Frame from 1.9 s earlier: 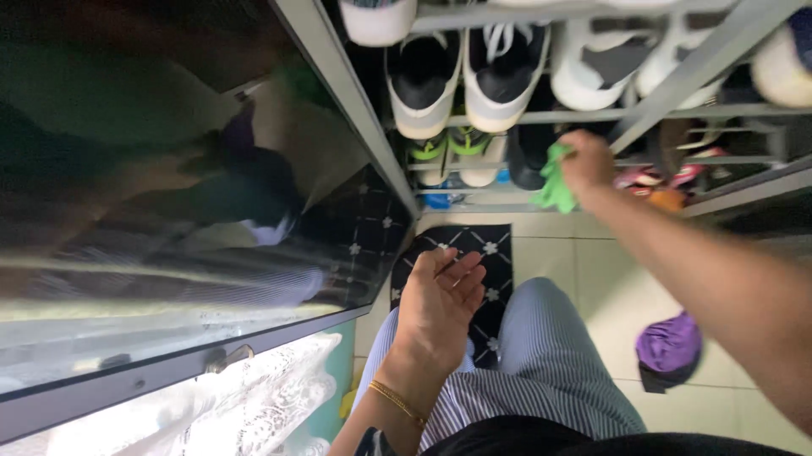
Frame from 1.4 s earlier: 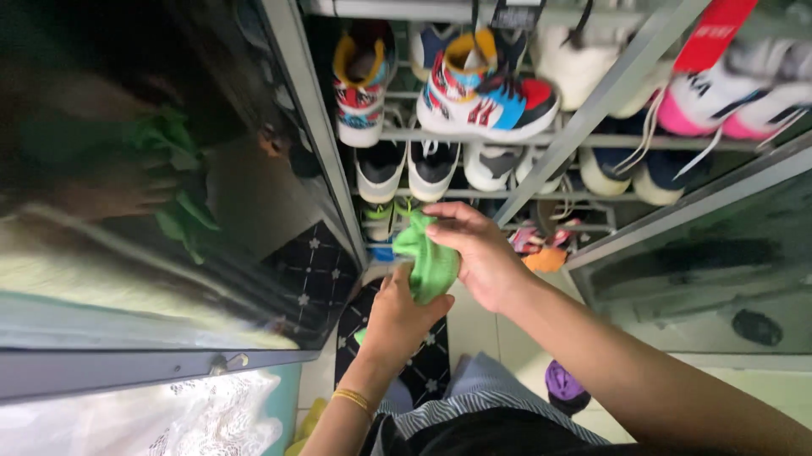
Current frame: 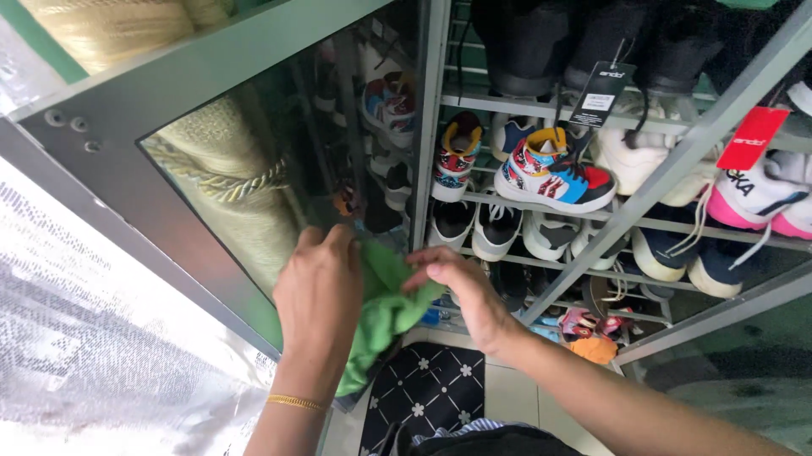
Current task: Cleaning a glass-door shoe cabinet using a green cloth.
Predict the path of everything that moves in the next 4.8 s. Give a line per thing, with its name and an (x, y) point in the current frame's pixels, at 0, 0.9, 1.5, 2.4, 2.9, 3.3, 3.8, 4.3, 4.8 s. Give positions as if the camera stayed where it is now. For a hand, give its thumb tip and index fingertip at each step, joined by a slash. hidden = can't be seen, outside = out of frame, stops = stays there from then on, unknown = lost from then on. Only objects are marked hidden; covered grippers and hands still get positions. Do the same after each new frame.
green cloth: (384, 308) (344, 203) (249, 109) (347, 126) (343, 262) (330, 117) (280, 168) (338, 175) (378, 146)
aluminium-framed glass cabinet door: (298, 184) (298, 184) (248, 214) (282, 224) (290, 201) (297, 206) (278, 208) (286, 209) (295, 206)
left hand: (351, 243)/(347, 242) (271, 240)/(256, 227) (147, 239)/outside (170, 249)/(32, 236) (156, 270)/(88, 241) (146, 271)/(95, 243) (148, 272)/(72, 253) (153, 272)/(76, 248) (153, 277)/(94, 250)
right hand: (437, 270)/(408, 267) (341, 195)/(342, 161) (184, 193)/(165, 142) (250, 147)/(305, 88) (311, 207)/(315, 214) (263, 160)/(268, 99) (222, 236)/(231, 152) (262, 181)/(315, 134) (330, 109)/(365, 78)

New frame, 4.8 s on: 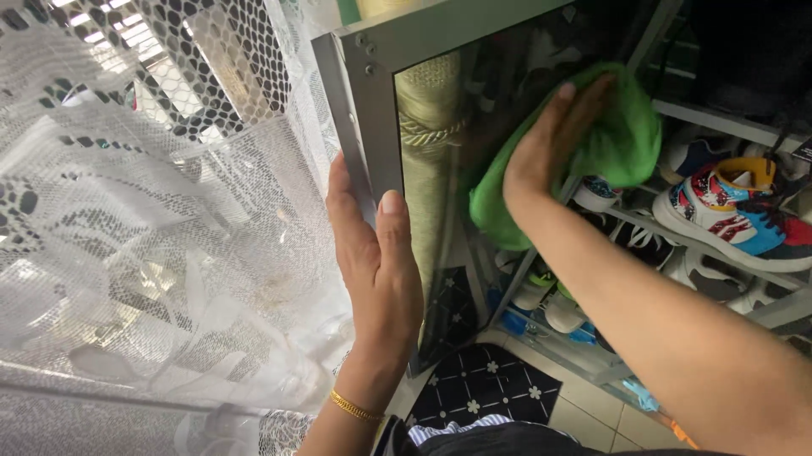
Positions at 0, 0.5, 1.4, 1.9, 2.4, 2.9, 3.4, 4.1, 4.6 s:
green cloth: (590, 146) (609, 83) (582, 110) (555, 192) (590, 125) (600, 200) (607, 245) outside outside
aluminium-framed glass cabinet door: (469, 177) (462, 173) (463, 171) (485, 177) (509, 189) (563, 197) (726, 196) (768, 156) (710, 164)
left hand: (387, 199)/(342, 156) (385, 203)/(341, 160) (388, 203)/(349, 164) (398, 201)/(393, 176) (406, 180)/(447, 182) (472, 217)/(502, 216) (750, 373)/(783, 296) (803, 151)/outside (761, 140)/outside
right hand: (563, 92)/(607, 69) (582, 21)/outside (553, 66)/(595, 35) (559, 116)/(573, 106) (535, 165)/(565, 112) (614, 129)/(561, 138) (719, 258)/(688, 266) outside outside

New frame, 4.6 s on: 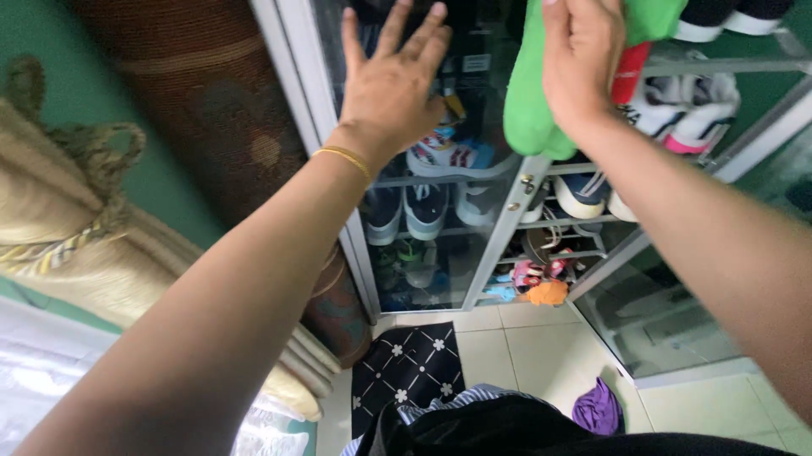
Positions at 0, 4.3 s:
green cloth: (543, 76) (425, 183)
aluminium-framed glass cabinet door: (419, 133) (422, 257)
left hand: (435, 102)/(441, 26) (418, 162)/(384, 131)
right hand: outside/(558, 13) (445, 149)/(467, 134)

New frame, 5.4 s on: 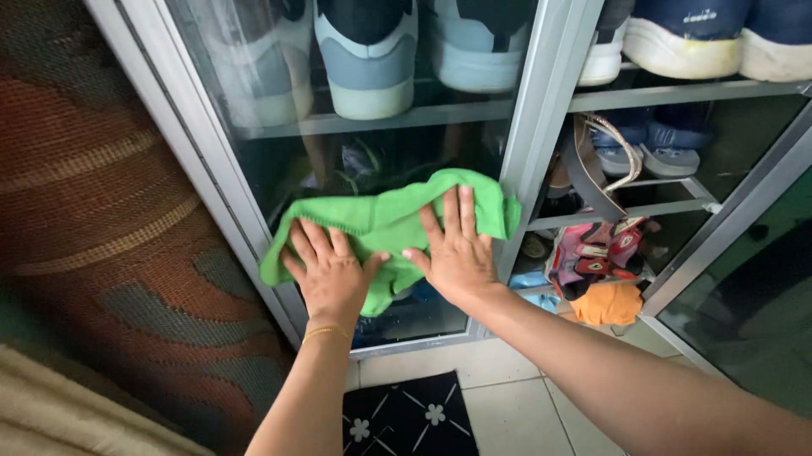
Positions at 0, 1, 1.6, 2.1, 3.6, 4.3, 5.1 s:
green cloth: (387, 232) (394, 275) (417, 349) (463, 295) (487, 330) (471, 317) (481, 153)
left hand: (387, 252)/(326, 219) (358, 282)/(336, 250) (391, 322)/(379, 321) (441, 325)/(427, 304) (468, 332)/(452, 325) (433, 290)/(421, 286) (451, 113)/(432, 138)
right hand: (408, 255)/(424, 201) (434, 320)/(420, 265) (458, 346)/(456, 338) (470, 261)/(461, 254) (513, 280)/(490, 283) (462, 286)/(461, 277) (483, 103)/(465, 109)

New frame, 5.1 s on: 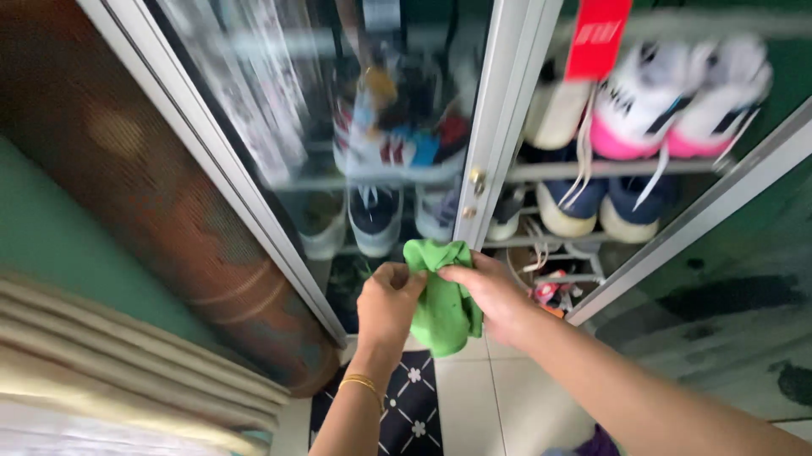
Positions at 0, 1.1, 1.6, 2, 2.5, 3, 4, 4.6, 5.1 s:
green cloth: (440, 298) outside outside outside outside outside hidden hidden outside
aluminium-framed glass cabinet door: (723, 291) (723, 291) (723, 291) (723, 291) (723, 291) outside outside outside outside
left hand: (423, 273)/(412, 276) outside/(799, 170) outside outside outside unknown
right hand: (443, 269)/(434, 260) outside outside outside outside unknown

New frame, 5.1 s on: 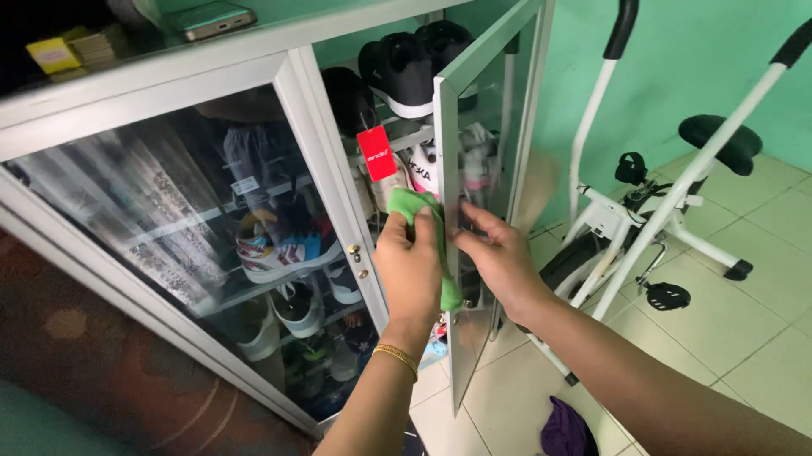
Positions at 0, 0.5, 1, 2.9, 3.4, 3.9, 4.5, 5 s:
green cloth: (425, 228) (432, 263) (452, 235) (369, 201) (355, 209) (363, 201) (382, 210) (416, 149)
aluminium-framed glass cabinet door: (488, 203) (469, 186) (473, 166) (443, 160) (424, 157) (430, 157) stops
left hand: (429, 211)/(430, 225) (404, 201)/(422, 232) (415, 164)/(419, 192) (393, 168)/(358, 160) (378, 171)/(343, 164) (380, 167)/(344, 158) (374, 126)/(374, 153) (343, 165)/(334, 171)
right hand: (459, 236)/(459, 207) (426, 228)/(411, 214) (446, 198)/(442, 197) unknown

